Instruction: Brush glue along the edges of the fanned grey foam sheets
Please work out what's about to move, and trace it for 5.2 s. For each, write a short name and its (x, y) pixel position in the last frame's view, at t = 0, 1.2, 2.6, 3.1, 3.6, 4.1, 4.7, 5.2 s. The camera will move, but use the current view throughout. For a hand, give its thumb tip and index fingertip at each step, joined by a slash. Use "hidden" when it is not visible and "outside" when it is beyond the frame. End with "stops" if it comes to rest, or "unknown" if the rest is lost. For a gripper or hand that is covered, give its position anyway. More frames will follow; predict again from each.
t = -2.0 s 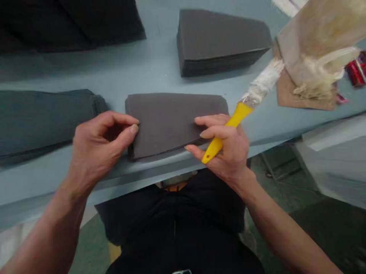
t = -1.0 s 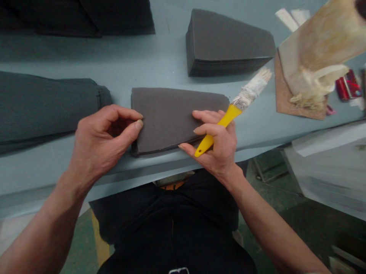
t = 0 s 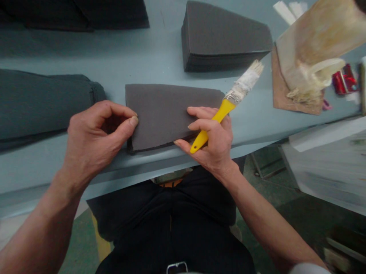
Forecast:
left hand: (135, 120)/(135, 119) (150, 150)/(142, 126) (144, 146)/(143, 136) (141, 145)/(145, 139) (141, 146)/(147, 139) (141, 146)/(144, 135) stops

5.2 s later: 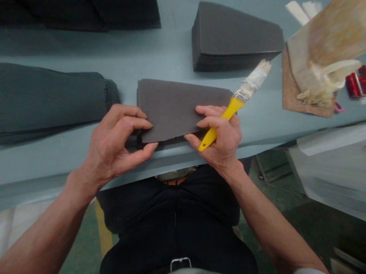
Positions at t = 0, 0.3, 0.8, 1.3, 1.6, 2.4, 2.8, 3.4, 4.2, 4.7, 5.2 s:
yellow-handled glue brush: (236, 104) (235, 104) (235, 105) (235, 104) (236, 104) (231, 108) (231, 108) (229, 107) (246, 110) (296, 95) (285, 98)
thin stack of grey foam sheets: (181, 110) (181, 111) (181, 110) (181, 110) (181, 110) (181, 112) (181, 112) (183, 111) (190, 108) stops
left hand: (151, 139)/(154, 129) (150, 139)/(153, 130) (148, 140)/(151, 131) (141, 139)/(150, 130) (138, 138)/(150, 130) (149, 138)/(150, 130) (149, 138)/(151, 131) (139, 121)/(143, 121) (188, 107)/(192, 86) (191, 107)/(191, 89) (191, 102)/(189, 79)
right hand: (184, 133)/(197, 127) (183, 133)/(197, 127) (185, 133)/(198, 127) (184, 134)/(198, 127) (184, 134)/(198, 128) (183, 133)/(196, 128) (184, 136)/(196, 128) (189, 127)/(196, 127) (199, 128)/(207, 128) (237, 112)/(245, 113) (248, 104)/(250, 102)

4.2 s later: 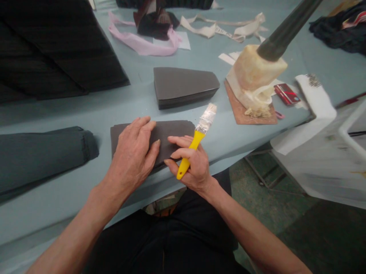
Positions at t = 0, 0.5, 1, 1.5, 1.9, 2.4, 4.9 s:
yellow-handled glue brush: (198, 138) (224, 124) (225, 123) (211, 132) (208, 139) (206, 143) (191, 139)
thin stack of grey foam sheets: (156, 143) (154, 145) (155, 145) (150, 148) (150, 146) (148, 148) (152, 151)
left hand: (155, 142)/(157, 125) (158, 142)/(157, 126) (153, 140)/(152, 121) (122, 158)/(110, 132) (110, 153)/(106, 134) (74, 159)/(106, 135) (165, 130)/(165, 131)
right hand: (166, 159)/(170, 158) (192, 140)/(197, 141) (201, 131)/(205, 128) (191, 139)/(195, 133) (185, 148)/(189, 139) (182, 152)/(187, 143) (154, 172)/(166, 153)

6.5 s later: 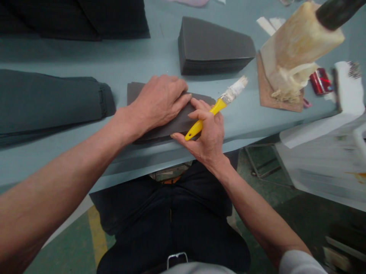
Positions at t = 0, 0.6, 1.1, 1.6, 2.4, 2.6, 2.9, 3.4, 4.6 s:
yellow-handled glue brush: (218, 107) (222, 103) (225, 82) (214, 77) (203, 85) (204, 85) (202, 85) stops
left hand: (190, 94)/(185, 101) (190, 96)/(186, 100) (183, 93)/(183, 99) (184, 91)/(187, 92) (171, 76)/(181, 71) (171, 85)/(182, 74) (173, 97)/(180, 82) (164, 102)/(170, 88) (148, 101)/(157, 91)
right hand: (171, 135)/(188, 117) (183, 123)/(195, 111) (189, 101)/(192, 88) (188, 97)/(184, 84) (189, 99)/(183, 89) (189, 99)/(181, 90) (186, 97)/(182, 92) (185, 98)/(179, 93) (185, 99)/(181, 95)

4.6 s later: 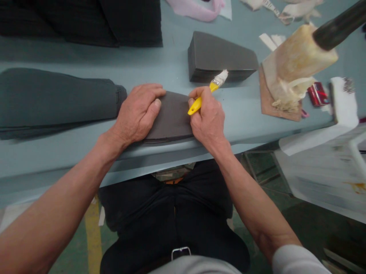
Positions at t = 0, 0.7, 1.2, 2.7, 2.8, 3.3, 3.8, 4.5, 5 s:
left hand: (161, 102)/(168, 94) (160, 104)/(167, 94) (184, 135)/(178, 98) (142, 128)/(152, 105) (140, 124)/(151, 106) (172, 130)/(167, 101) (171, 130)/(164, 102) (169, 128)/(166, 101) (168, 127)/(166, 100)

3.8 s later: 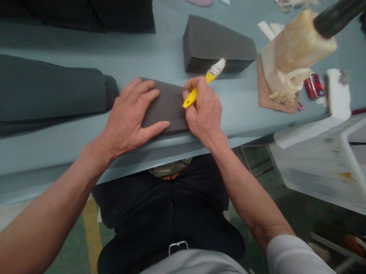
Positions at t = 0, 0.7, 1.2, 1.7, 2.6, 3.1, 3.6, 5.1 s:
yellow-handled glue brush: (205, 82) (206, 82) (205, 83) (203, 86) (243, 99) (257, 84) (127, 80) (259, 70)
dark blue-grey tapered sheet: (46, 91) (46, 91) (46, 91) (46, 91) (31, 89) (8, 88) (43, 114) (130, 92)
left hand: (165, 124)/(158, 95) (164, 122)/(159, 94) (162, 121)/(160, 93) (159, 124)/(159, 96) (70, 108)/(65, 97) (33, 91)/(53, 95) (94, 131)/(98, 120) (52, 88)/(42, 99)
right hand: (186, 95)/(184, 91) (183, 94)/(183, 90) (182, 93)/(184, 91) (184, 96)/(183, 91) (219, 103)/(222, 101) (221, 92)/(225, 92) (86, 101)/(101, 94) (213, 85)/(220, 91)

